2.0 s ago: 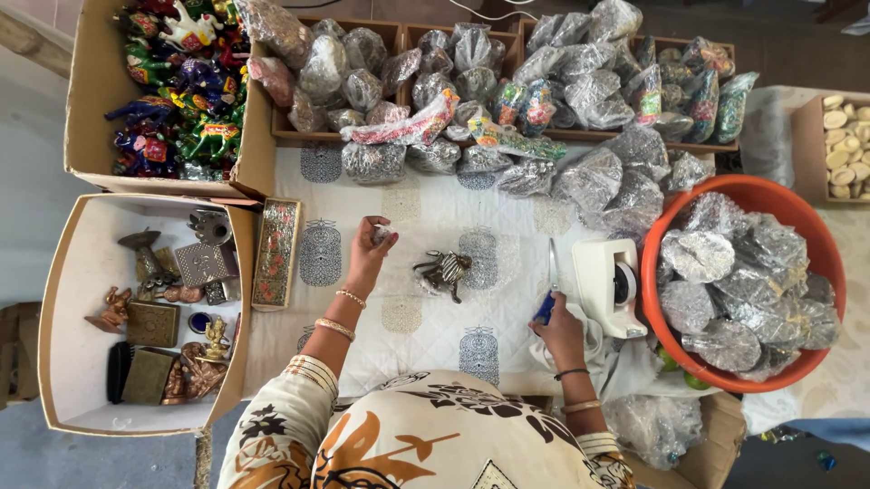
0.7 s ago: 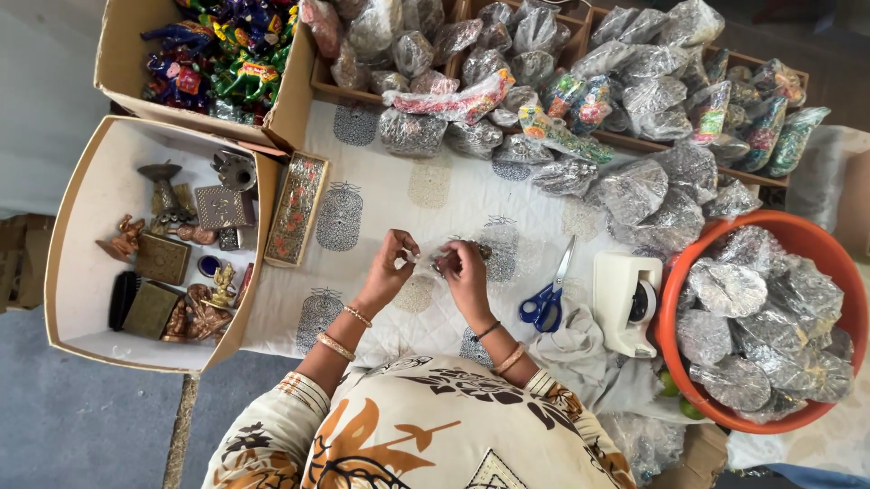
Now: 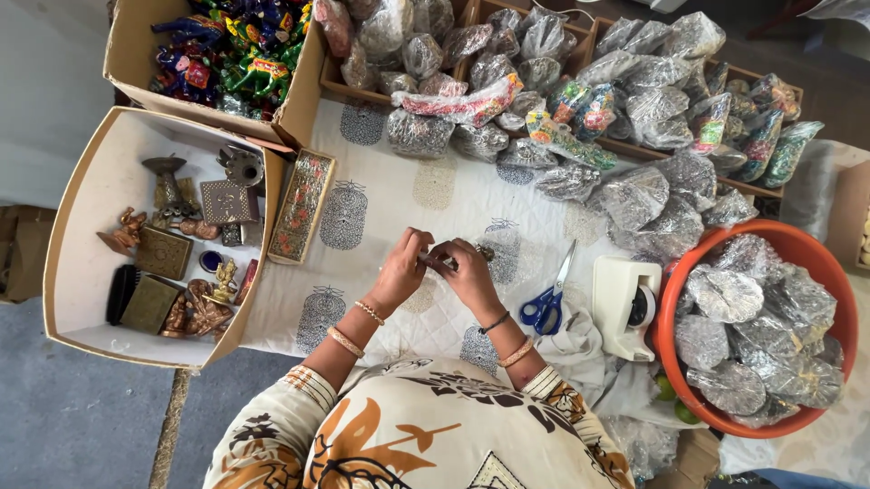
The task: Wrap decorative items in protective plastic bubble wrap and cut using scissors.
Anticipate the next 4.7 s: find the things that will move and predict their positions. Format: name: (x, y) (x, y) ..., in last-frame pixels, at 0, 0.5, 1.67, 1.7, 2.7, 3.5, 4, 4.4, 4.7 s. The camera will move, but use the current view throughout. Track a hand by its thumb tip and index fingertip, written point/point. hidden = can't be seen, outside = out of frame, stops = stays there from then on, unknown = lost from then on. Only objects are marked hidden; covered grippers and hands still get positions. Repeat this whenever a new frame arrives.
clear bubble wrap sheet: (455, 255) (454, 254) (461, 251) (461, 251) (460, 254) (463, 251) (470, 254) (475, 257) (479, 258)
left hand: (421, 261)/(430, 241) (426, 257)/(430, 234) (429, 246)/(431, 236) (428, 245)/(430, 236) (433, 248)/(432, 242) (422, 244)/(419, 220) (445, 235)/(435, 206) (429, 225)/(423, 224) (429, 231)/(437, 223)
right hand: (428, 262)/(433, 254) (435, 265)/(440, 257) (438, 246)/(440, 244) (438, 246)/(440, 245) (442, 245)/(446, 243) (448, 249)/(456, 225) (454, 236)/(458, 233) (546, 300)/(554, 291) (544, 332)/(562, 312)

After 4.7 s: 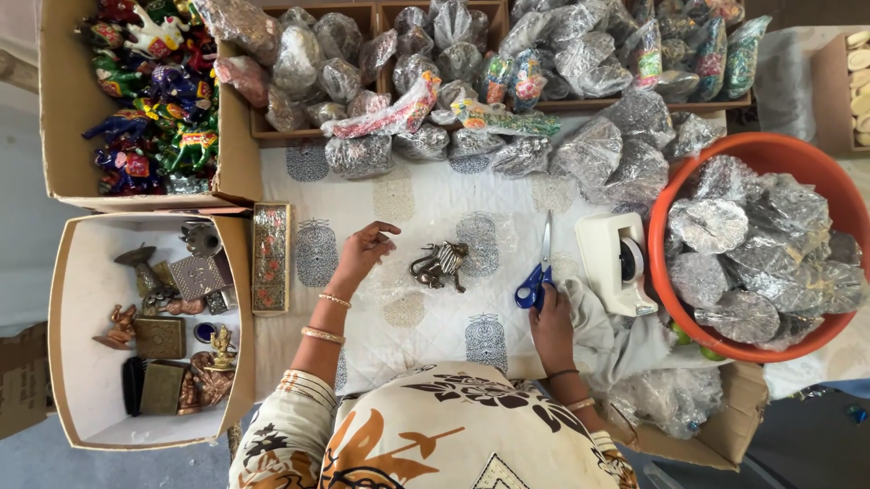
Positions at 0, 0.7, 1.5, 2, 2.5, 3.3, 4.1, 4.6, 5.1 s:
blue-handled scissors: (542, 269) (547, 264) (532, 288) (548, 267) (544, 311) (436, 379) (426, 374) (424, 367) (420, 368)
clear bubble wrap sheet: (446, 255) (436, 255) (456, 257) (463, 260) (470, 265) (463, 276) stops
left hand: (389, 244)/(395, 234) (373, 232)/(383, 230) (416, 327)/(422, 301) (407, 323)/(416, 303) (416, 328)/(421, 303) (422, 332)/(421, 300) (424, 335)/(421, 300) stops
right hand: (532, 308)/(545, 284) (528, 297)/(543, 276) (519, 219)/(515, 205) (530, 295)/(551, 276) (533, 329)/(534, 307) (440, 400)/(440, 396) (431, 386)/(429, 390) (427, 377)/(424, 382) (428, 378)/(421, 381)

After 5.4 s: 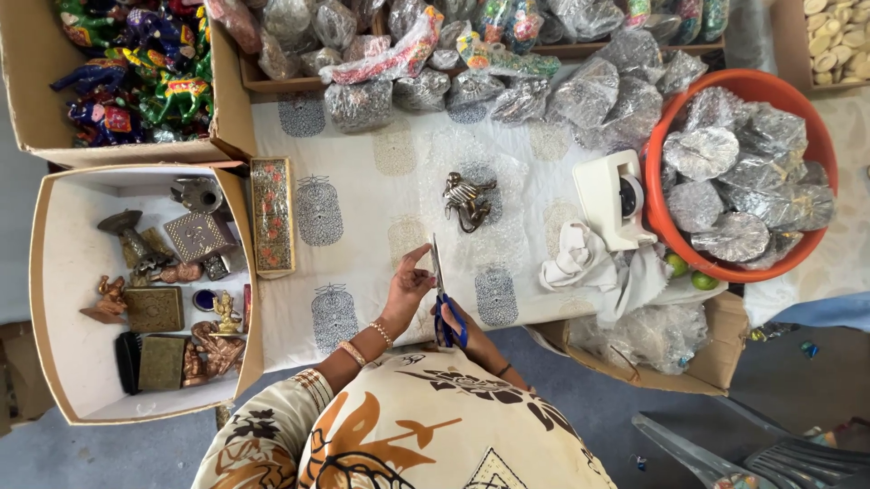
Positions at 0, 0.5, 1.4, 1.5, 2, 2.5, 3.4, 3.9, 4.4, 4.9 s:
blue-handled scissors: (442, 293) (445, 284) (443, 266) (444, 264) (448, 260) (449, 257) (443, 245) (446, 232) (446, 220) (445, 208)
left hand: (435, 283)/(431, 248) (437, 288)/(437, 247) (439, 282)/(433, 243) (439, 282)/(433, 242) (430, 216)/(421, 205) (429, 207)/(430, 212) (426, 215)/(426, 218) stops
right hand: (445, 305)/(431, 314) (449, 292)/(434, 305) (443, 274)/(432, 283) (444, 271)/(433, 282) (447, 271)/(440, 280) (448, 267)/(440, 278) (442, 256)/(436, 266) (443, 242)/(438, 257) (442, 228)/(438, 238) (441, 215)/(439, 230)

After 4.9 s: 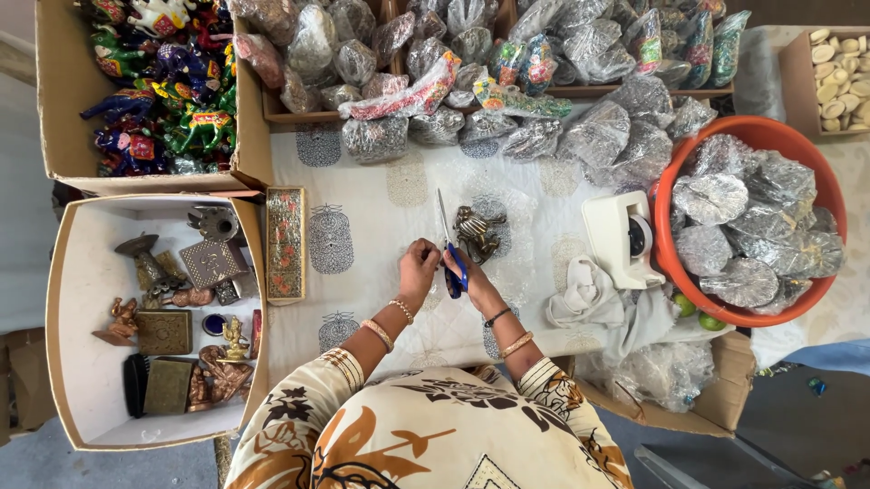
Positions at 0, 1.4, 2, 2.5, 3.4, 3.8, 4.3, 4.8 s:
blue-handled scissors: (449, 246) (447, 233) (443, 227) (441, 230) (439, 227) (440, 229) (442, 226) (477, 245)
left hand: (436, 251)/(435, 254) (428, 185)/(429, 188) (426, 196)/(428, 199) (417, 192)/(419, 196) (422, 195)/(422, 198) (421, 197)/(421, 199) (421, 198)/(421, 200) (385, 215)/(385, 217)
right hand: (445, 251)/(442, 264) (444, 241)/(440, 253) (439, 234)/(435, 245) (438, 238)/(436, 247) (434, 238)/(436, 247) (438, 236)/(438, 251) (436, 236)/(437, 244) (476, 254)/(468, 265)

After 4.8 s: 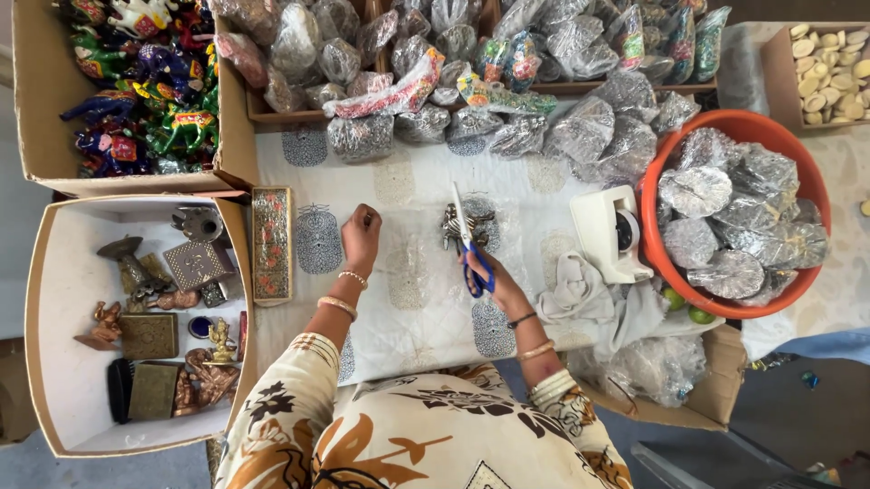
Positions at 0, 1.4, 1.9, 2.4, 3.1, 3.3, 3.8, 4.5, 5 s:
blue-handled scissors: (469, 244) (494, 266) (428, 273) (431, 270) (436, 266) (462, 265) (548, 268) (544, 275) (544, 275)
clear bubble wrap sheet: (459, 242) (457, 245) (462, 245) (461, 244) (463, 246) (463, 245) (479, 243) stops
left hand: (377, 218)/(376, 219) (374, 239)/(373, 239) (378, 234)/(381, 238) (378, 234)/(379, 239) (370, 234)/(372, 239) (383, 240)/(383, 234) (371, 283)/(390, 270) (482, 317)/(490, 301) (445, 286)/(451, 277)
right hand: (468, 253)/(460, 265) (496, 279)/(483, 283) (426, 284)/(428, 291) (429, 284)/(434, 290) (432, 281)/(436, 286) (458, 281)/(456, 278) (538, 281)/(560, 270) (487, 332)/(488, 311) (609, 348)/(618, 352)

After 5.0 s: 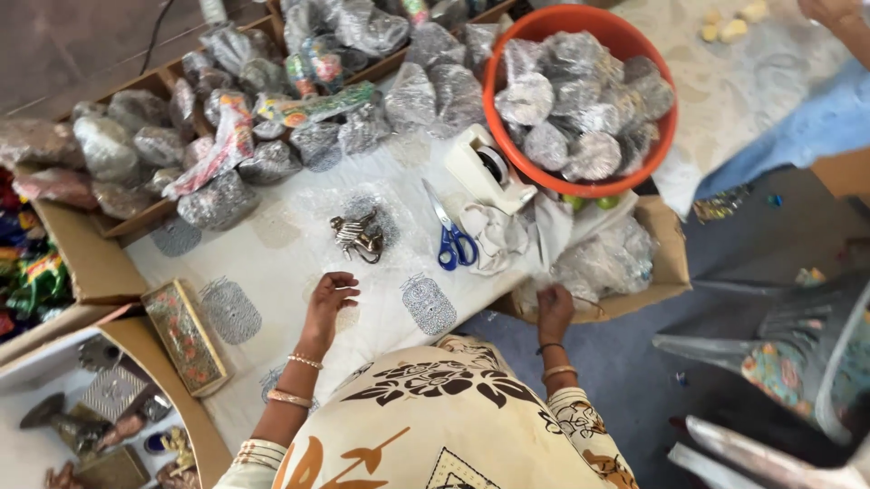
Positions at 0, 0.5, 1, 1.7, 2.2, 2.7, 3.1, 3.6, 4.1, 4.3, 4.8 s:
striped metal figurine: (357, 235) (357, 235) (357, 235) (357, 235) (345, 251) (375, 242) (401, 223) (348, 260) (342, 265) stops
clear bubble wrap sheet: (362, 236) (362, 236) (362, 236) (350, 245) (333, 255) (322, 246) (331, 261) (326, 269) (319, 281) (320, 282) (314, 275)
left hand: (347, 289)/(351, 279) (327, 285)/(326, 277) (330, 303)/(314, 283) (341, 284)/(322, 258) (315, 285)/(308, 249) (270, 273)/(289, 233) (339, 291)/(328, 259) (321, 306)/(328, 271) (305, 333)/(333, 322) (309, 333)/(331, 322) (290, 285)/(258, 264)
right hand: (540, 291)/(548, 292) (520, 322)/(519, 316) (516, 323)/(526, 325) (454, 297)/(473, 307) (346, 262)/(350, 230) (368, 248)/(380, 231) (406, 217)/(404, 208) (343, 257)/(347, 242) (337, 268)/(345, 252) (337, 269)/(351, 256) (339, 270)/(358, 255)

